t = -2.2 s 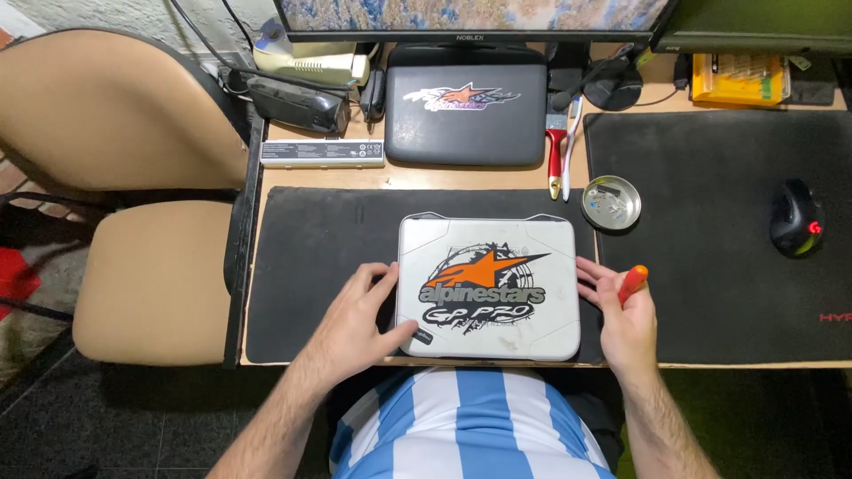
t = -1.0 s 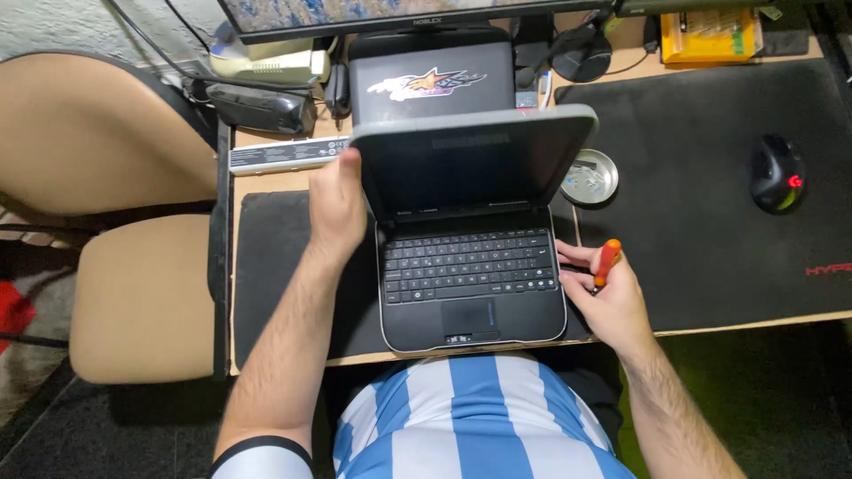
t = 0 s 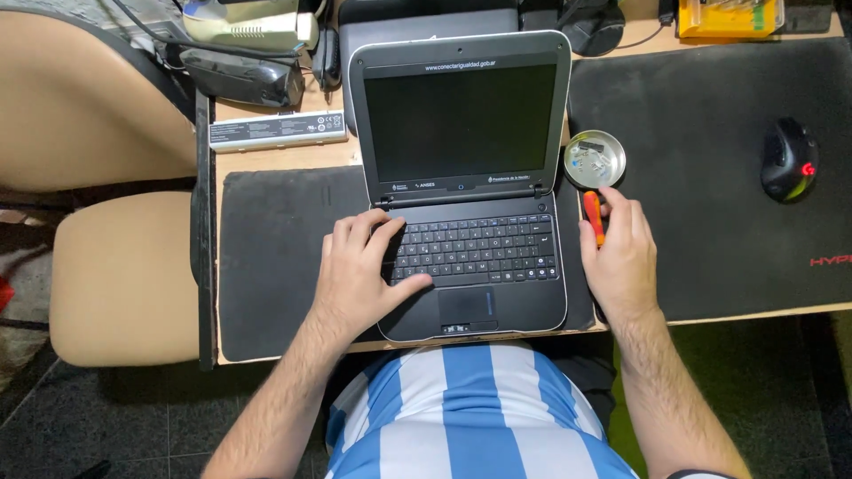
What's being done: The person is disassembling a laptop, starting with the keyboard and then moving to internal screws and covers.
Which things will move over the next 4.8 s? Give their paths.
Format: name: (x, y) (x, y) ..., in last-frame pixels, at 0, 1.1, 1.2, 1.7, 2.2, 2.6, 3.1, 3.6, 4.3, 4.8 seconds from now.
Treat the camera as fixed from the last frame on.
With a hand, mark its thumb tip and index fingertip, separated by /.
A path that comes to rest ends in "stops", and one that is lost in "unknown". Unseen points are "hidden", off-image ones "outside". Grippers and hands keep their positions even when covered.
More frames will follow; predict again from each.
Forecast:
orange and red screwdriver: (595, 226) (592, 227) (592, 227) (592, 227) (593, 220) (582, 205) (441, 205) (442, 206) (442, 206) (474, 208)
black laptop keyboard with silver underside: (469, 251) (469, 302) (471, 304) (473, 298) stops
left hand: (424, 277)/(400, 224) (399, 315)/(409, 313) (407, 323)/(409, 312) (446, 347)/(450, 272) (447, 336)/(445, 276) (446, 335)/(442, 282) stops
right hand: (586, 222)/(602, 188) (538, 306)/(540, 304) (534, 314)/(536, 306) (520, 311)/(526, 297) (585, 239)/(605, 234) (560, 235)/(571, 201) (438, 229)/(434, 197) (442, 227)/(433, 197) (444, 228)/(432, 204) (474, 224)/(470, 197)

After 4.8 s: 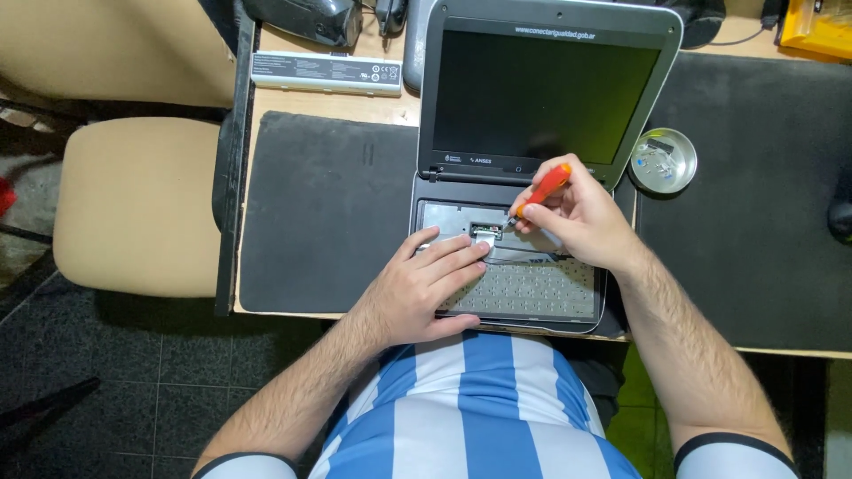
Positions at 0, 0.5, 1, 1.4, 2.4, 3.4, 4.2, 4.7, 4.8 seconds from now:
orange and red screwdriver: (537, 194) (534, 196) (535, 193) (591, 201) (636, 241) stops
black laptop keyboard with silver underside: (510, 286) (510, 287) (511, 288) (512, 287) (359, 222) (306, 216) stops
silver metal cover plate: (510, 236) (510, 236) (510, 236) (510, 236) (510, 236) (514, 242) (510, 243) (493, 240) (489, 239)
left hand: (482, 318)/(484, 268) (481, 319)/(485, 268) (481, 320)/(485, 268) (480, 324)/(461, 288) (360, 281)/(315, 242) (465, 230)/(441, 169) (463, 233)/(458, 169) (439, 231)/(445, 187) (435, 231)/(441, 193)
right hand: (526, 211)/(529, 181) (518, 214)/(523, 184) (517, 213)/(521, 184) (570, 215)/(572, 191) (584, 275)/(599, 245) (565, 303)/(575, 266) (556, 319)/(566, 268) (560, 268)/(568, 241) (558, 258)/(569, 224)

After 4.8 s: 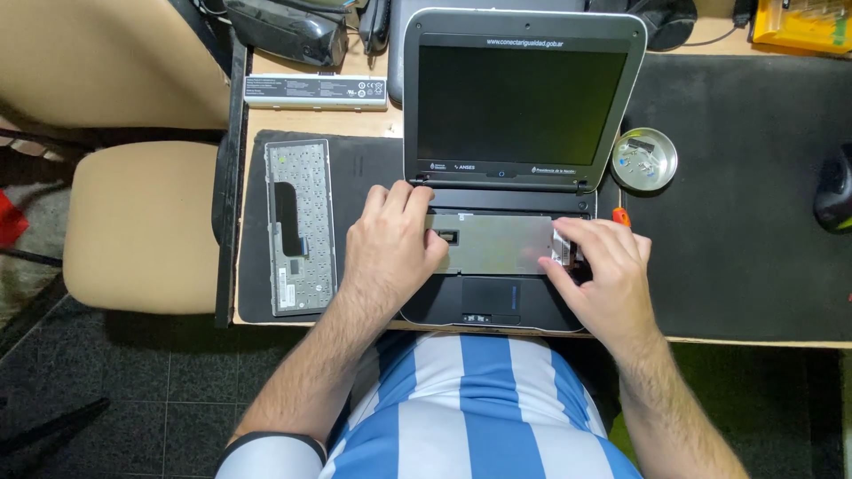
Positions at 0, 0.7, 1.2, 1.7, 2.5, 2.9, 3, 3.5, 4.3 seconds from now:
black laptop keyboard with silver underside: (301, 228) (301, 228) (301, 228) (301, 228) (268, 183) (268, 181) (268, 181) (256, 180) (301, 233)
silver metal cover plate: (479, 243) (449, 271) (319, 217) (301, 215) (303, 213) (304, 214) (304, 213) (291, 208) hidden
left hand: (424, 237)/(428, 200) (404, 330)/(393, 311) (336, 283)/(284, 265) (335, 262)/(265, 223) (335, 259)/(284, 231) (330, 247)/(287, 227) (330, 247)/(287, 228) (315, 254)/(274, 233) (252, 255)/(255, 223)
right hand: (546, 259)/(554, 225) (537, 240)/(531, 244) (503, 252)/(510, 213) (477, 264)/(472, 247) (473, 266)/(465, 255) (473, 267)/(465, 261) (473, 267)/(466, 262) (476, 268)/(469, 269) (485, 270)/(477, 271)

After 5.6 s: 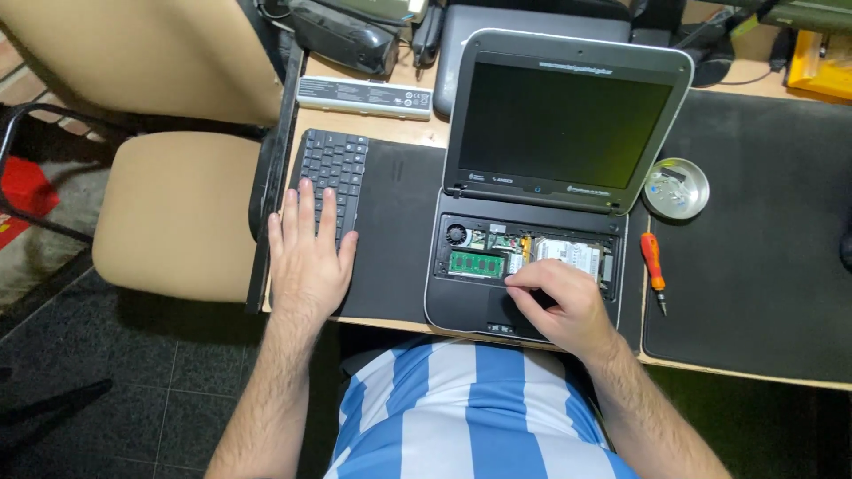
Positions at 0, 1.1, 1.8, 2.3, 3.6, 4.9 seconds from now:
small gray and black laptop: (535, 202) (531, 199) (519, 231) (515, 277) (503, 350) (509, 351)
orange and red screwdriver: (654, 267) (652, 247) (650, 233) (642, 247) (600, 305) (647, 225)
black laptop keyboard with silver underside: (326, 200) (317, 216) stops
left hand: (353, 233)/(330, 193) (437, 216)/(436, 162) (431, 199)/(433, 175) (429, 242)/(432, 217) (422, 324)/(416, 291) (434, 250)/(440, 227)
right hand: (512, 281)/(506, 282) (647, 251)/(657, 236) (649, 239)/(625, 241) (637, 254)/(616, 265) (592, 312)/(602, 316) (628, 223)/(654, 209)

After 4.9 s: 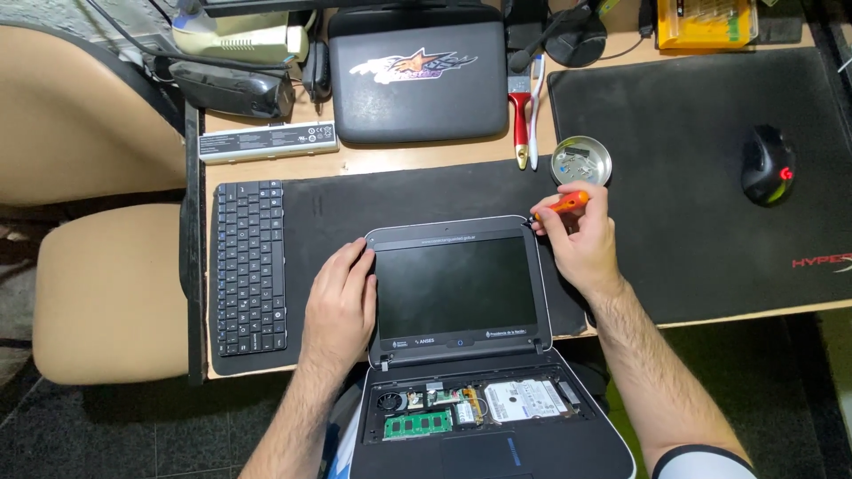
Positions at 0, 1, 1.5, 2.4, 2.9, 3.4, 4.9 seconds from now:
orange and red screwdriver: (562, 206) (537, 199) (547, 200) (555, 205) (552, 202) (549, 197) (560, 198)
right hand: (545, 208)/(564, 190) (530, 214)/(534, 176) (572, 182)/(541, 177) (572, 188)/(561, 182) (569, 187)/(556, 183) (570, 182)/(545, 176) (560, 192)/(559, 185)

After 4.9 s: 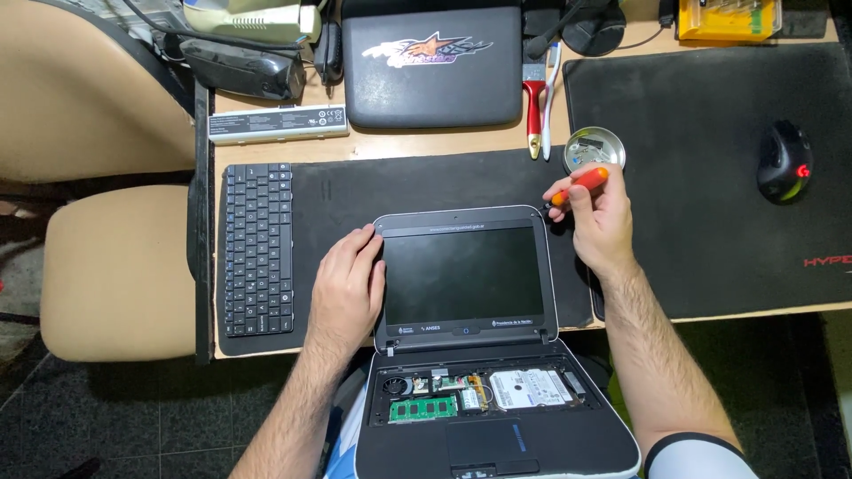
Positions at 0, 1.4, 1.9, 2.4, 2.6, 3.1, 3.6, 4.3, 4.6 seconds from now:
orange and red screwdriver: (575, 189) (671, 157) (600, 160) (388, 179) (392, 181) (384, 197) (369, 218) (374, 203) (379, 197)
right hand: (576, 183)/(575, 176) (639, 146)/(641, 141) (569, 161)/(560, 162) (380, 196)/(382, 162) (382, 197)/(386, 164) (378, 214)/(371, 182) (363, 211)/(347, 209) (365, 206)/(362, 192) (369, 201)/(362, 185)

